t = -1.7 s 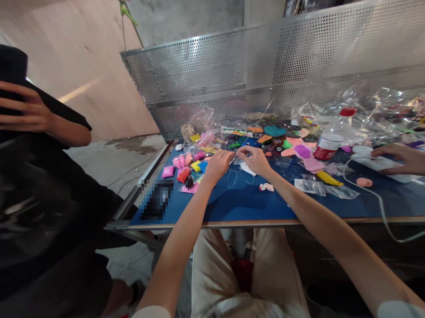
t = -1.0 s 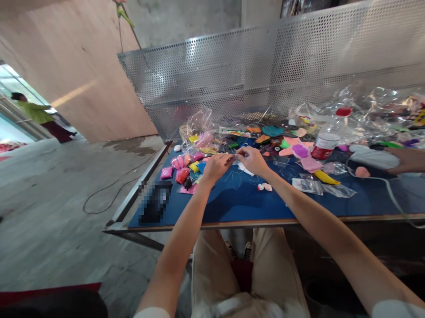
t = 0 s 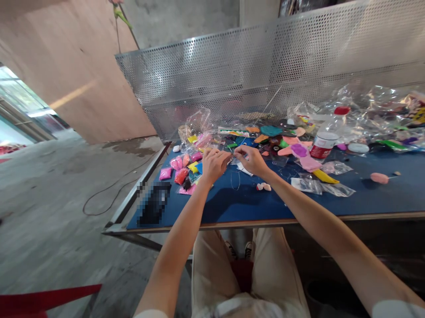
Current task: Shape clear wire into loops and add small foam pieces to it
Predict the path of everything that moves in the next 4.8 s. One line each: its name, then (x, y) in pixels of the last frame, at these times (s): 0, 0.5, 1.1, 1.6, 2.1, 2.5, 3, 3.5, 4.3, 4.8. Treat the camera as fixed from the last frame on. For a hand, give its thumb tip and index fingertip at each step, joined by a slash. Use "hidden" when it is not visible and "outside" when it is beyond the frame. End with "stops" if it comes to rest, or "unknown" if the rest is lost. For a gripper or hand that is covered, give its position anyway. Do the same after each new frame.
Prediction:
left hand: (231, 156)/(231, 157) (233, 155)/(224, 142) (232, 156)/(232, 160) (232, 152)/(231, 158) (233, 152)/(231, 161) (232, 154)/(231, 150) (232, 153)/(232, 152) (232, 151)/(227, 146) (234, 157)/(229, 152) (235, 162)/(234, 161)

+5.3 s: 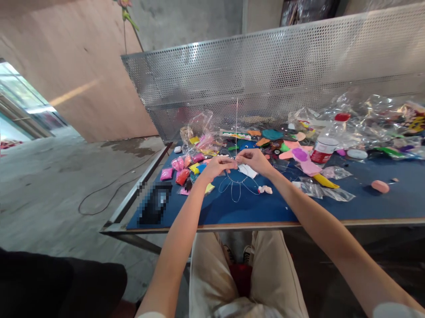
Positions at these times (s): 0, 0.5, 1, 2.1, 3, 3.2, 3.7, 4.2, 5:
looped wire flower frame: (236, 178) (239, 182) (243, 181) (233, 163) (234, 169) (235, 171) (237, 175) stops
left hand: (239, 166)/(237, 167) (241, 173)/(246, 165) (244, 175)/(248, 156) (228, 151)/(228, 149) (233, 156)/(231, 158) (233, 158)/(232, 161) (238, 162)/(234, 165) (240, 166)/(235, 170) (244, 168)/(239, 172)
right hand: (233, 158)/(236, 161) (242, 155)/(237, 155) (242, 151)/(238, 153) (238, 158)/(231, 157) (236, 156)/(237, 159) (237, 157)/(237, 159) (237, 153)/(239, 157) (243, 150)/(235, 150) (245, 147)/(240, 150)

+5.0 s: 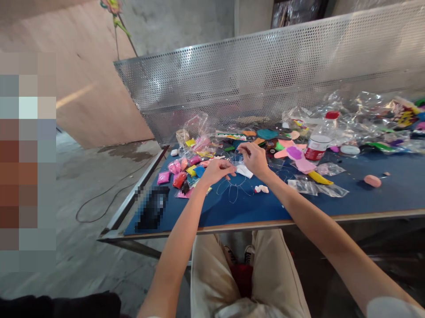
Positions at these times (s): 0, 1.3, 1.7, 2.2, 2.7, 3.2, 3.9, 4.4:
looped wire flower frame: (236, 178) (232, 169) (232, 169) (230, 168) (231, 170) (232, 174) (231, 174) (233, 163)
left hand: (240, 169)/(235, 172) (230, 158)/(227, 163) (231, 160)/(229, 163) (230, 158)/(227, 163) (225, 154)/(221, 142) (220, 150)/(222, 152) (217, 149)/(218, 151) (225, 154)/(212, 148)
right hand: (241, 148)/(236, 151) (235, 156)/(238, 156) (236, 149)/(236, 151) (228, 158)/(228, 158) (230, 158)/(226, 160) (229, 163)/(224, 168) (229, 162)/(222, 158) (237, 146)/(236, 148)

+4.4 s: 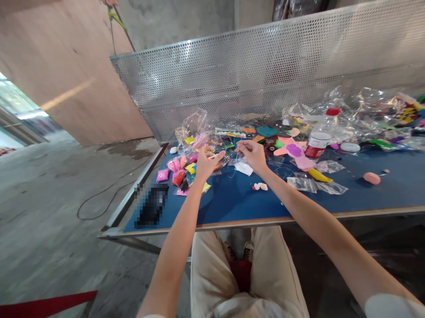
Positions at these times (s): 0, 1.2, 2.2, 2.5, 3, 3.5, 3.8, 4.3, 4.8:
looped wire flower frame: (232, 161) (233, 158) (231, 159) (232, 158) (231, 156) (232, 152) stops
left hand: (224, 152)/(211, 145) (228, 159)/(230, 156) (229, 161)/(231, 157) (229, 161)/(228, 155) (228, 159)/(228, 158) (227, 158)/(228, 158) (228, 154)/(229, 156) (226, 155)/(227, 158) (227, 154)/(227, 154)
right hand: (237, 144)/(236, 145) (236, 147)/(237, 147) (232, 150)/(234, 151) (232, 151)/(235, 152) (231, 151)/(232, 153) (235, 148)/(233, 149) (233, 148)/(233, 149) (234, 147)/(234, 149) (229, 151)/(228, 154)

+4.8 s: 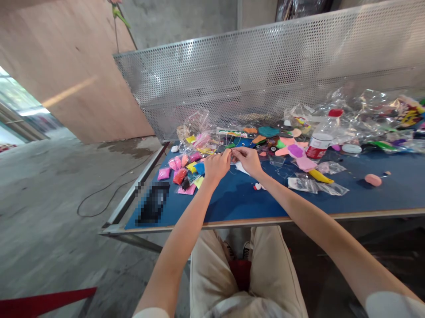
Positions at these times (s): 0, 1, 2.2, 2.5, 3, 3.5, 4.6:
looped wire flower frame: (231, 152) (232, 152) (231, 153) (231, 154) (232, 156) (232, 159) (226, 172)
left hand: (229, 154)/(229, 154) (229, 158)/(230, 157) (232, 158)/(230, 157) (231, 156)/(226, 155) (234, 159)/(231, 155) (234, 158)/(228, 162) (215, 142)/(224, 153)
right hand: (230, 151)/(230, 153) (234, 149)/(233, 152) (232, 153)/(230, 157) (234, 155)/(228, 159) (234, 157)/(229, 161) (234, 156)/(228, 160) (229, 160)/(233, 167)

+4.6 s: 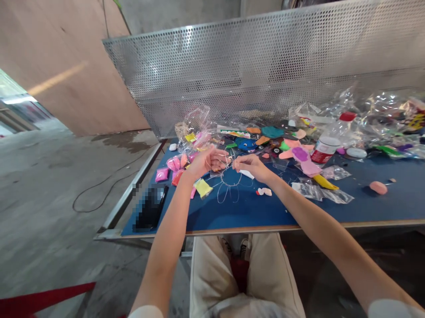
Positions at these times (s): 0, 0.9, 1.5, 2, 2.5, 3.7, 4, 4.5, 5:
looped wire flower frame: (229, 177) (226, 175) (229, 170) (229, 172) (231, 170) (235, 164) (236, 165) (233, 169) (234, 170)
left hand: (219, 145)/(227, 156) (222, 149)/(221, 159) (233, 159)/(231, 154) (232, 156)/(229, 160) (229, 155)/(228, 157) (207, 145)/(208, 145) (230, 163)/(233, 162) (231, 165)/(234, 166) (230, 164)/(234, 167)
right hand: (233, 165)/(236, 172) (233, 165)/(233, 168) (233, 157)/(234, 161) (229, 159)/(229, 161) (228, 160)/(230, 161) (240, 152)/(241, 156) (239, 155)/(240, 159) (236, 158)/(234, 160) (236, 158)/(234, 161)

